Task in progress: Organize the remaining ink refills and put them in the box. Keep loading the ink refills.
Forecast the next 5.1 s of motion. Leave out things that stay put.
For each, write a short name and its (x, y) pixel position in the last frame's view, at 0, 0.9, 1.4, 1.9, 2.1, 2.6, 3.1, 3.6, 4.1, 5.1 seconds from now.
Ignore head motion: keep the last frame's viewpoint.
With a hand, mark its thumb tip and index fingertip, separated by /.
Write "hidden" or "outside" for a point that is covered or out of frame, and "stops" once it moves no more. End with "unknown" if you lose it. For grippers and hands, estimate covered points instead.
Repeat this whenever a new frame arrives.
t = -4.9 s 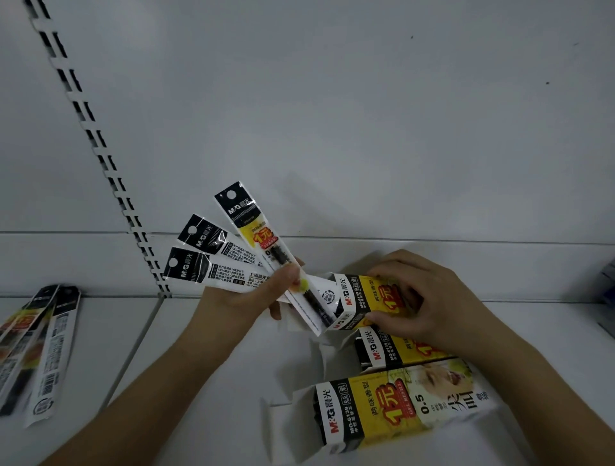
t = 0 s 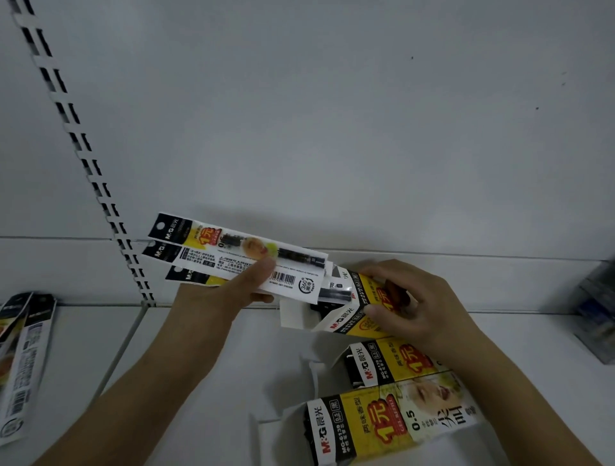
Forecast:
bunch of packaged ink refills: (242, 261) (236, 278) (264, 281) (291, 284) (304, 279) (313, 303) (316, 310) hidden hidden hidden
bunch of packaged ink refills: (19, 363) (19, 363) (19, 363) (19, 363) (19, 363) (19, 363) (19, 363) (19, 363) (19, 363) outside
yellow M&G refill box: (384, 302) (384, 302) (379, 307) (389, 305) (397, 303) (396, 312) (399, 316) (400, 320) (396, 326) hidden
left hand: (273, 270)/(262, 247) (288, 274)/(278, 293) unknown
right hand: (364, 301)/(351, 267) (357, 304)/(348, 267) (346, 319)/(337, 278) (354, 309)/(345, 269) (358, 308)/(350, 268) (352, 321)/(343, 277) (346, 326)/(337, 279) (345, 326)/(336, 282) (341, 318)/(333, 278) outside/(30, 315)

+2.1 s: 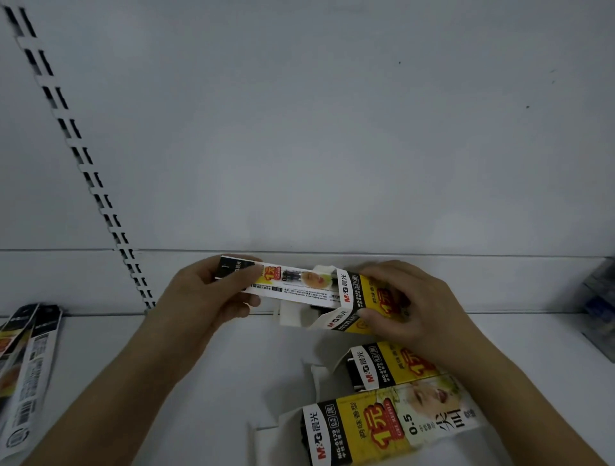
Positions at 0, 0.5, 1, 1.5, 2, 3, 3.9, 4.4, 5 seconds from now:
bunch of packaged ink refills: (303, 283) (312, 307) (316, 314) hidden hidden hidden hidden hidden hidden
bunch of packaged ink refills: (24, 373) (24, 373) (24, 373) (24, 373) (24, 373) outside outside outside outside
yellow M&G refill box: (389, 304) (390, 313) (393, 317) (395, 321) (392, 327) hidden hidden hidden hidden
left hand: (258, 269)/(264, 265) (292, 296)/(299, 302) (310, 306)/(315, 304) (321, 312)/(328, 310) (311, 306)/(314, 299) outside outside outside outside
right hand: (357, 311)/(349, 271) (352, 324)/(343, 281) (346, 330)/(336, 283) (345, 330)/(335, 285) (342, 322)/(333, 282) outside/(37, 326) outside outside outside

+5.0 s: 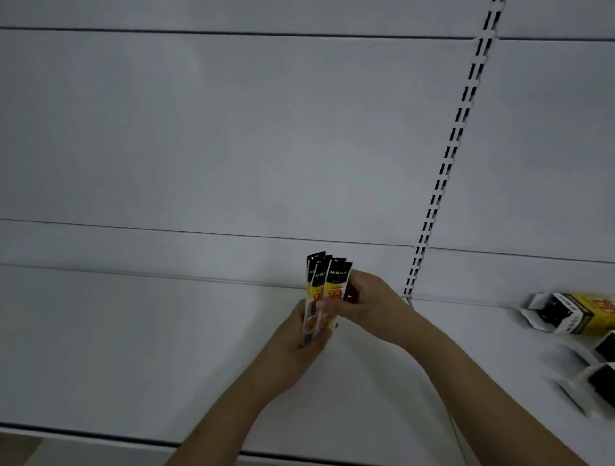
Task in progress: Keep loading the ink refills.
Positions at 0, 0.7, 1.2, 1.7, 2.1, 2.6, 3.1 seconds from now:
bunch of packaged ink refills: (325, 298) (334, 301) (343, 312) (383, 309) (444, 309) (508, 263) (526, 277)
yellow M&G refill box: (588, 314) (588, 314) (588, 314) (588, 314) (588, 314) outside outside
left hand: (332, 325)/(334, 305) (354, 347)/(341, 312) (352, 343)/(346, 332) (388, 351)/(389, 343) (471, 325)/(464, 335) (543, 267)/(541, 262) (561, 271)/(548, 278)
right hand: (316, 299)/(316, 288) (321, 292)/(330, 291) (324, 315)/(325, 295) (366, 301)/(375, 294) (534, 309)/(523, 286) outside/(606, 290) (605, 319)/(584, 282)

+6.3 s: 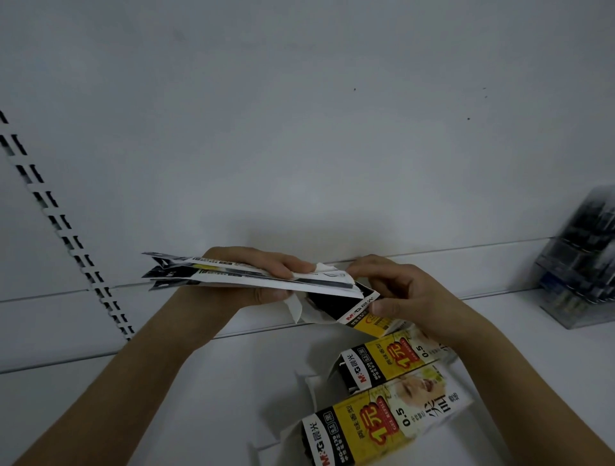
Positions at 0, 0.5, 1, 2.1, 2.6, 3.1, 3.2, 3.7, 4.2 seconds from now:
bunch of packaged ink refills: hidden hidden (258, 278) (249, 291) (261, 270) (274, 249) (275, 248) (290, 270) (276, 314)
yellow M&G refill box: (375, 312) (371, 314) (365, 316) (361, 314) (370, 313) (374, 304) (374, 303) (376, 313) (370, 309)
right hand: (365, 301)/(342, 271) (362, 309)/(341, 276) (353, 312)/(331, 280) (348, 320)/(325, 285) (359, 311)/(333, 279) (362, 289)/(337, 270) (363, 288)/(338, 269) (364, 304)/(339, 275) (352, 316)/(328, 282)

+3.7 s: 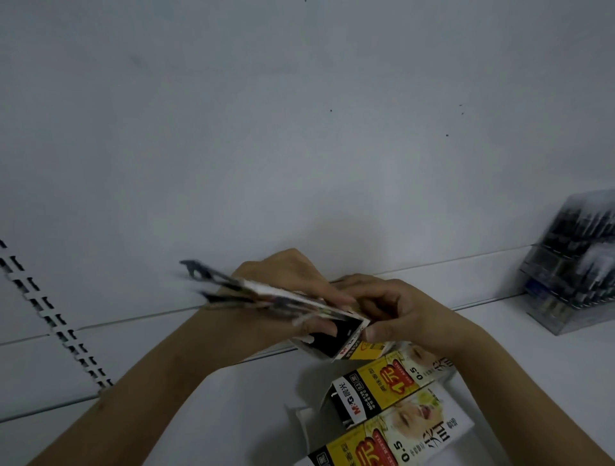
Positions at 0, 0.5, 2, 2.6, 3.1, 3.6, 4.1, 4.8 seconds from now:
bunch of packaged ink refills: (274, 300) (260, 350) (261, 360) (259, 369) (268, 365) (276, 360) (280, 359) (272, 365)
yellow M&G refill box: (367, 338) (361, 336) (347, 341) (346, 345) (349, 343) (351, 343) (352, 348) (356, 345)
left hand: (343, 314)/(352, 286) (301, 361)/(310, 324) (248, 353)/(253, 343) (243, 372)/(255, 361) (262, 358)/(266, 346) (290, 343)/(276, 344) (299, 358)/(283, 340) (290, 365)/(280, 347)
right hand: (354, 331)/(326, 298) (342, 345)/(316, 308) (311, 377)/(293, 328) (312, 382)/(294, 332) (315, 383)/(297, 330) (316, 381)/(297, 329) (313, 390)/(297, 337) (318, 383)/(302, 332)

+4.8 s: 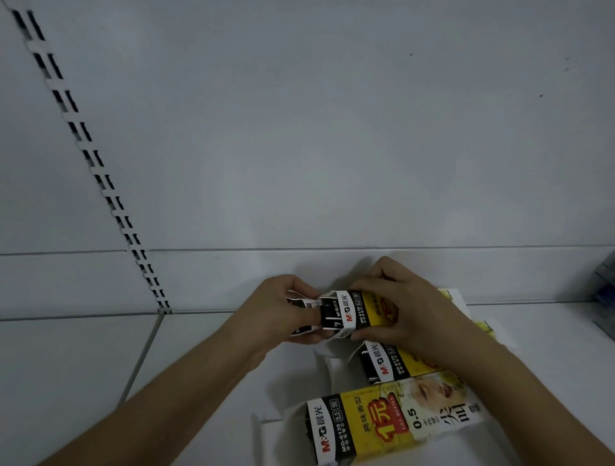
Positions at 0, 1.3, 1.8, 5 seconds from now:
bunch of packaged ink refills: (307, 315) (268, 280) (259, 323) (259, 318)
yellow M&G refill box: (394, 309) (411, 316) stops
yellow M&G refill box: (394, 415) (394, 415) (394, 415) (403, 375)
left hand: (324, 318)/(317, 301) (258, 289)/(271, 261) (279, 302)/(285, 307) (306, 332)/(305, 315)
right hand: (350, 339)/(340, 290) (273, 299)/(283, 312) (272, 365)/(278, 352) (388, 417)/(368, 329)

